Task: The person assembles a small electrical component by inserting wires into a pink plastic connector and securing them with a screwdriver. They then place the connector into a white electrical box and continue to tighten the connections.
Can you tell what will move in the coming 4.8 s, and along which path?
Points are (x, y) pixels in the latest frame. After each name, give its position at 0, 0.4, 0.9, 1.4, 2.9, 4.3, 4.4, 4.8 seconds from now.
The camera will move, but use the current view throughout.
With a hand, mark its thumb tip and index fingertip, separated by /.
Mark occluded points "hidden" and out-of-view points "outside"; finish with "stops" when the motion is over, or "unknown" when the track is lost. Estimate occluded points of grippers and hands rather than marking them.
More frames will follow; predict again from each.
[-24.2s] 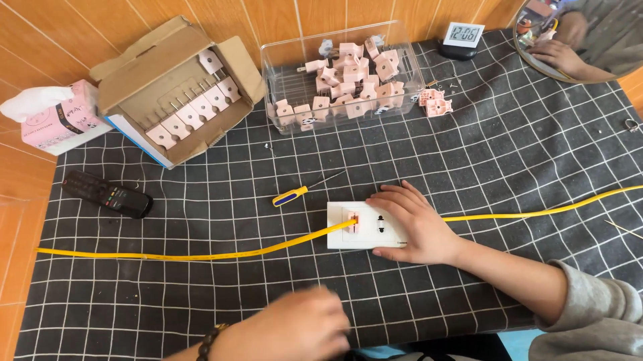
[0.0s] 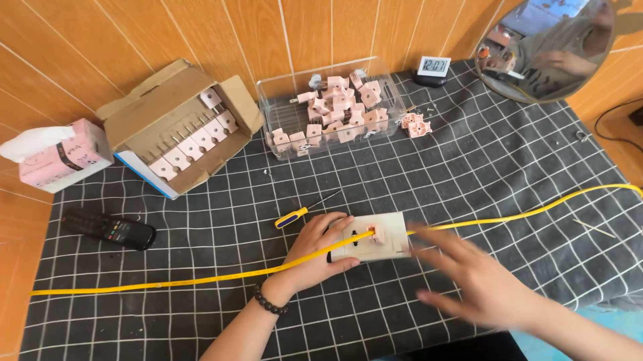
white socket box with yellow lead: (368, 238) (362, 239) (423, 207) (475, 183) stops
pink plug with yellow cable: (377, 234) (370, 230) (358, 235) (345, 211) (372, 204) stops
yellow and blue screwdriver: (304, 211) (304, 211) (304, 211) (304, 211) (308, 209) (320, 220) stops
left hand: (356, 262)/(354, 219) (361, 269)/(363, 239) (365, 270)/(377, 245) (354, 256)/(352, 216) (305, 214)/(305, 202) (312, 223)/(317, 213) (312, 223)/(320, 211) (316, 224)/(322, 211)
right hand: (418, 302)/(402, 261) (366, 264)/(363, 210) (422, 239)/(432, 185) (393, 219)/(396, 197) (379, 193)/(362, 198) (365, 215)/(369, 197) stops

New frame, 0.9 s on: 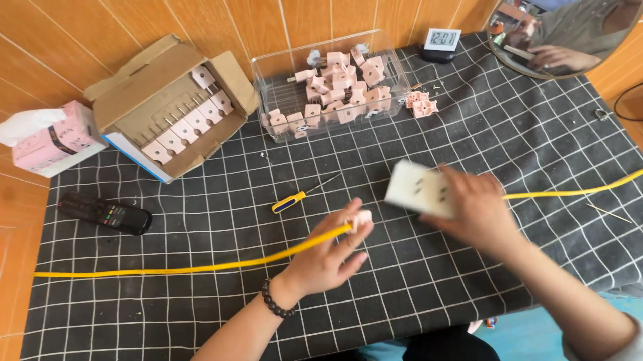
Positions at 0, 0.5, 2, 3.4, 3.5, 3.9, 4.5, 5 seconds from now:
white socket box with yellow lead: (428, 191) (484, 164) stops
pink plug with yellow cable: (360, 220) (345, 195) (374, 187) stops
yellow and blue screwdriver: (302, 195) (302, 195) (307, 192) (320, 204) (319, 204) (322, 204) (321, 209) (322, 210)
left hand: (366, 254)/(378, 229) (355, 241)/(353, 200) (305, 198)/(305, 186) (312, 207)/(317, 197) (312, 207)/(320, 195) (316, 208)/(322, 195) (309, 203)/(318, 205) (317, 205)/(321, 206)
right hand: (427, 223)/(438, 167) (396, 203)/(400, 180) (382, 176)/(364, 182) (367, 198)/(372, 180) stops

